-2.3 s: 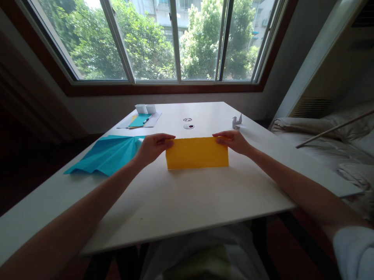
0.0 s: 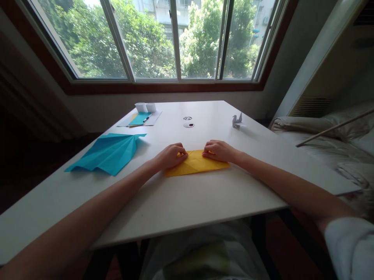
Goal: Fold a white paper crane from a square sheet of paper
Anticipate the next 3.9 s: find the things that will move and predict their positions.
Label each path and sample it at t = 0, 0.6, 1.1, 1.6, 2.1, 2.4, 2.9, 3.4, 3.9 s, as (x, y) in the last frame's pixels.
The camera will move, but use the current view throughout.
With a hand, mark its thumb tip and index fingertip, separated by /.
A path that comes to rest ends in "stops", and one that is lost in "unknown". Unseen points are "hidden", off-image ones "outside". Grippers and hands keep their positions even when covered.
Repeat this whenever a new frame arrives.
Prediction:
yellow square origami paper: (196, 163) (195, 161) (196, 161) (195, 160) (189, 157) (186, 156) (191, 167) (193, 153) (200, 163)
left hand: (188, 156)/(187, 159) (195, 167)/(186, 158) (193, 174)/(188, 156) (172, 175)/(176, 150) (172, 160)/(169, 150) (174, 147)/(170, 148) (190, 166)/(190, 166) (185, 148)/(183, 147) (188, 172)/(194, 162)
right hand: (203, 155)/(206, 156) (199, 169)/(206, 157) (206, 174)/(203, 156) (224, 170)/(209, 144) (216, 159)/(210, 148) (215, 158)/(210, 148) (212, 151)/(212, 144) (215, 144)/(213, 142) (220, 145)/(219, 143)

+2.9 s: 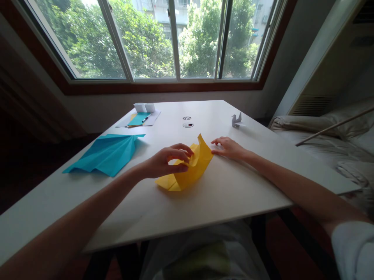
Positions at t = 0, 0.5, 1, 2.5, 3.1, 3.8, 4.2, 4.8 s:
yellow square origami paper: (189, 169) (192, 154) (200, 164) (192, 158) (190, 160) (192, 154) (191, 154) (191, 149)
left hand: (188, 168)/(189, 167) (183, 149)/(181, 148) (187, 173)/(193, 162) (168, 155)/(164, 150) (168, 151)/(168, 149) (170, 148)/(169, 144) (168, 148)/(168, 145) (161, 153)/(162, 151)
right hand: (212, 152)/(211, 144) (214, 144)/(212, 142) (219, 145)/(218, 144) (221, 153)/(217, 146) (220, 152)/(216, 147) (217, 149)/(215, 145) (219, 150)/(217, 144) (221, 146)/(219, 144)

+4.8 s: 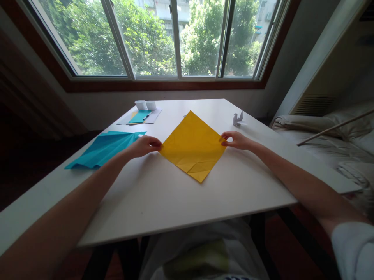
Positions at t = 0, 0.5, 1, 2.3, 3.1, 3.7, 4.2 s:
yellow square origami paper: (192, 146) (193, 148) (193, 150) (195, 156) (199, 143) (214, 148) (214, 161)
left hand: (162, 150)/(163, 148) (162, 148)/(162, 147) (161, 149)/(162, 148) (182, 167)/(188, 159) (179, 149)/(178, 149) (177, 147)/(178, 144) (179, 152)/(180, 147)
right hand: (222, 144)/(220, 142) (222, 144)/(222, 143) (224, 144)/(222, 144) (213, 155)/(208, 152) (213, 137)/(211, 136) (217, 136)/(212, 133) (216, 141)/(211, 133)

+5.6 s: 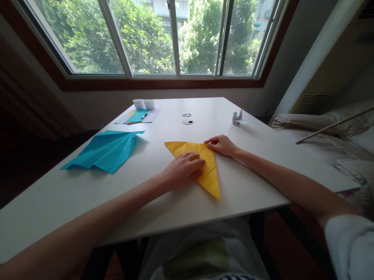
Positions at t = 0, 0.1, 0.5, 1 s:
left hand: (201, 169)/(205, 163) (203, 172)/(206, 165) (206, 181)/(209, 167) (206, 190)/(209, 165)

